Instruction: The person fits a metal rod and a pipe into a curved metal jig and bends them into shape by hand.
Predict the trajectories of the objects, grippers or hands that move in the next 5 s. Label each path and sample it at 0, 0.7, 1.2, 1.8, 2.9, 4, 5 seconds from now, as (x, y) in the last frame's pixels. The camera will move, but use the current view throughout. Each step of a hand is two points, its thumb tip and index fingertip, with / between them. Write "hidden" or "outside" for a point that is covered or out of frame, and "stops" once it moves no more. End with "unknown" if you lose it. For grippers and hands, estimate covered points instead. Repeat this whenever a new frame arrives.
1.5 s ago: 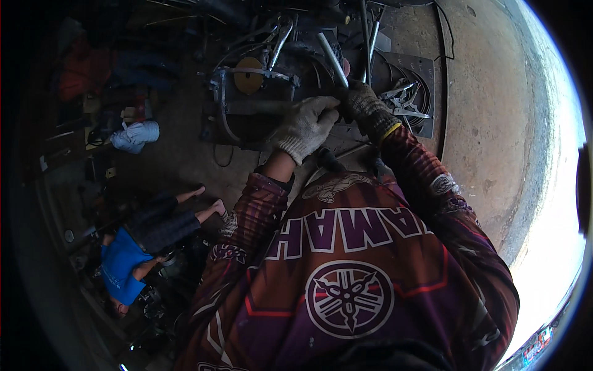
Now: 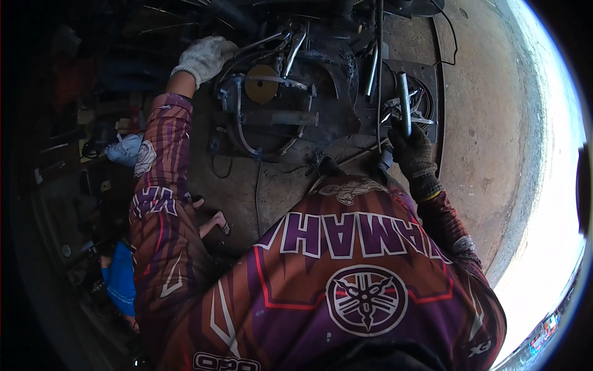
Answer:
short curved silver metal pipe: (406, 103) (410, 114) (399, 104) (388, 91) (385, 59) (387, 57) (401, 51)
left hand: (231, 49)/(233, 44) (249, 93)/(250, 83) (278, 138)/(281, 128) (356, 117)/(372, 109) (369, 86)/(372, 78) (368, 88)/(369, 80) (384, 83)/(379, 80)
right hand: (390, 132)/(392, 125) (394, 138)/(395, 132) (391, 132)/(392, 128) (391, 128)/(383, 120) (388, 85)/(391, 81) (389, 83)/(389, 84) (399, 83)/(403, 85)

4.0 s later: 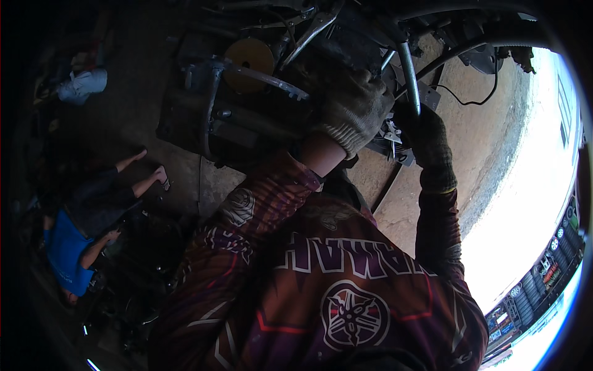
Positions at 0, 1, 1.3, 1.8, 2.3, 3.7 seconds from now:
short curved silver metal pipe: (410, 79) (431, 83) (431, 84) (433, 86) (435, 88) (398, 118)
left hand: (375, 106)/(380, 97) (397, 111)/(392, 103) (396, 112)/(392, 106) (399, 110)/(395, 104) (394, 113)/(391, 104) (370, 88)/(382, 85)
right hand: (399, 109)/(397, 107) (412, 115)/(412, 116) (411, 117)/(412, 116) (412, 119)/(412, 117) (417, 119)/(415, 115) (406, 145)/(412, 133)

